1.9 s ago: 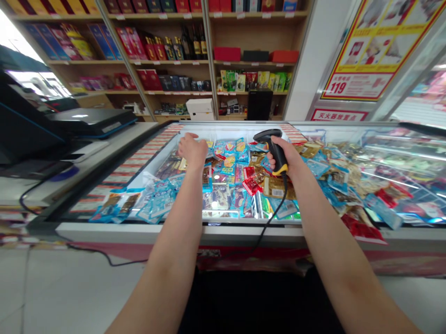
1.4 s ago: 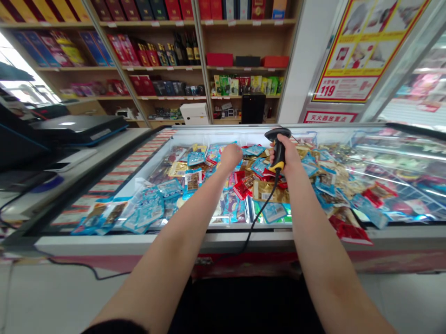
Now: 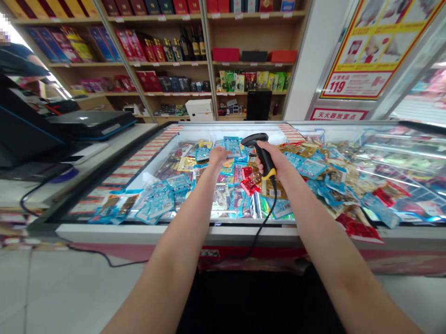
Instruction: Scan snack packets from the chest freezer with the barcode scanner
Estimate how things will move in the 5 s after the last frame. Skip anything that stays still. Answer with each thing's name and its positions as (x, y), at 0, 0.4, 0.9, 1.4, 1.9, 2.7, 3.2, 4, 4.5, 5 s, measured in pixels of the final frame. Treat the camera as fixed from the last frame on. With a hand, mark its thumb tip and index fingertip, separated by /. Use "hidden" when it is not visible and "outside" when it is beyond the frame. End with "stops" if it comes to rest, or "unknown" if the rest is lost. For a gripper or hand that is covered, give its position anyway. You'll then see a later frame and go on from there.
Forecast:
black and yellow barcode scanner: (263, 153) (262, 154) (261, 154) (263, 152) (267, 150) (273, 147) (271, 148) (268, 149) stops
blue snack packet: (232, 146) (231, 144) (231, 143) (214, 148) (197, 153) stops
red snack packet: (250, 186) (250, 186) (250, 186) (250, 186) (250, 186) (250, 186) (251, 166) (239, 151) stops
right hand: (257, 141)/(254, 151) (256, 143)/(253, 153) (255, 143)/(254, 154) (258, 142)/(255, 152) (263, 139)/(259, 149) (270, 134)/(265, 145) (269, 135)/(264, 145) (265, 137)/(261, 148) stops

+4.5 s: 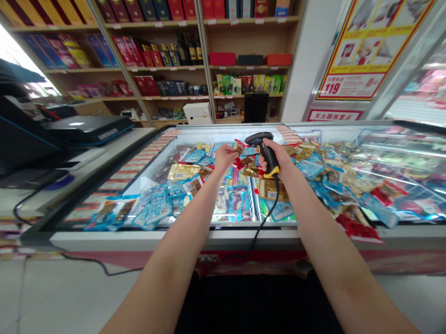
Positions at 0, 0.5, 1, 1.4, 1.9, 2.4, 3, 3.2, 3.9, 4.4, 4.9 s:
red snack packet: (238, 153) (238, 152) (238, 152) (238, 151) (232, 145) (230, 145) (200, 162) (199, 163) (193, 167) stops
red snack packet: hidden hidden hidden hidden (241, 164) (241, 164) (241, 164) (241, 164) (246, 163) (245, 165) (236, 150)
left hand: (237, 154)/(233, 152) (237, 155)/(233, 153) (235, 154)/(232, 152) (234, 154)/(231, 150) (232, 151)/(230, 145) (231, 151)/(228, 146) (199, 146)/(195, 144) (203, 154)/(194, 149) (245, 162)/(244, 160) (244, 166)/(242, 162) (235, 156)/(232, 150)
right hand: (263, 139)/(258, 149) (261, 139)/(258, 150) (262, 138)/(258, 150) (263, 138)/(258, 149) (263, 136)/(257, 148) (257, 138)/(254, 151) (266, 135)/(257, 145) stops

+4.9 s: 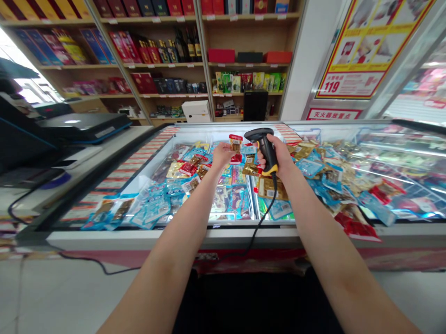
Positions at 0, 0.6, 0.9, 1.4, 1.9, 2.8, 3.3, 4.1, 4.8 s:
red snack packet: (236, 148) (235, 148) (235, 148) (234, 151) (214, 158) (174, 171) stops
blue snack packet: hidden hidden hidden hidden hidden (250, 150) (243, 152) (240, 152) (238, 152)
left hand: (234, 154)/(231, 148) (233, 154)/(230, 148) (234, 154)/(231, 148) (232, 153)/(229, 147) (194, 149)/(183, 141) (246, 153)/(249, 153) (242, 159)/(237, 151) unknown
right hand: (267, 132)/(256, 144) (262, 134)/(256, 146) (262, 134)/(256, 146) (263, 132)/(255, 145) (265, 133)/(256, 145) (273, 130)/(262, 140) (269, 133)/(260, 143) (261, 137)/(254, 148) (259, 136)/(253, 148)

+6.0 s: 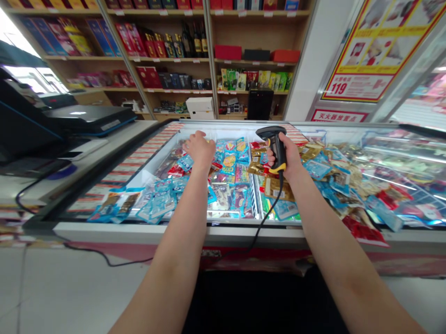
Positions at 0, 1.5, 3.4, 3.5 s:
gold snack packet: (257, 168) (250, 158) hidden (197, 158)
left hand: (210, 143)/(206, 136) (245, 164)/(241, 157) unknown

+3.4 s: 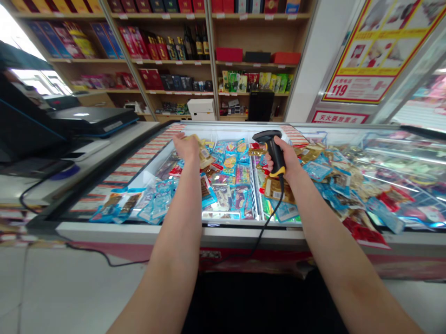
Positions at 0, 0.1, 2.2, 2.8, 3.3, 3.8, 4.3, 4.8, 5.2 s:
black and yellow barcode scanner: (273, 149) (274, 149) (283, 147) (273, 150) (269, 152) (268, 154) (269, 152) (278, 149) (283, 147)
blue snack packet: hidden hidden (254, 156) (240, 147) (239, 147) (237, 148) (220, 143) (209, 149) (199, 154)
right hand: (274, 134)/(267, 147) (276, 134)/(268, 147) (285, 131)/(277, 143) (273, 139)/(266, 148) (267, 140)/(263, 151) (265, 141)/(263, 153) (267, 139)/(262, 151) (279, 133)/(271, 145) (284, 132)/(277, 143)

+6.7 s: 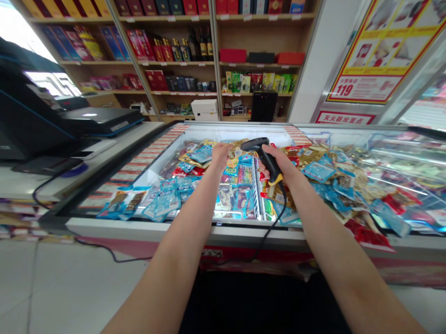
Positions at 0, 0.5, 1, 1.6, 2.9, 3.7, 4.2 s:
black and yellow barcode scanner: (264, 156) (263, 157) (276, 150) (288, 147) (278, 149) (274, 151) (273, 152)
gold snack packet: (238, 148) (237, 149) (226, 144) (193, 159) stops
left hand: (233, 146)/(227, 147) (232, 146)/(227, 146) (218, 139)/(215, 140) (221, 140)/(220, 133) (245, 155)/(237, 153) (236, 153)/(233, 148) (235, 151)/(233, 147)
right hand: (261, 145)/(262, 159) (260, 147)/(258, 158) (276, 136)/(270, 148) (292, 133)/(284, 144) (278, 136)/(272, 145) (272, 137)/(269, 149) (272, 138)/(268, 150)

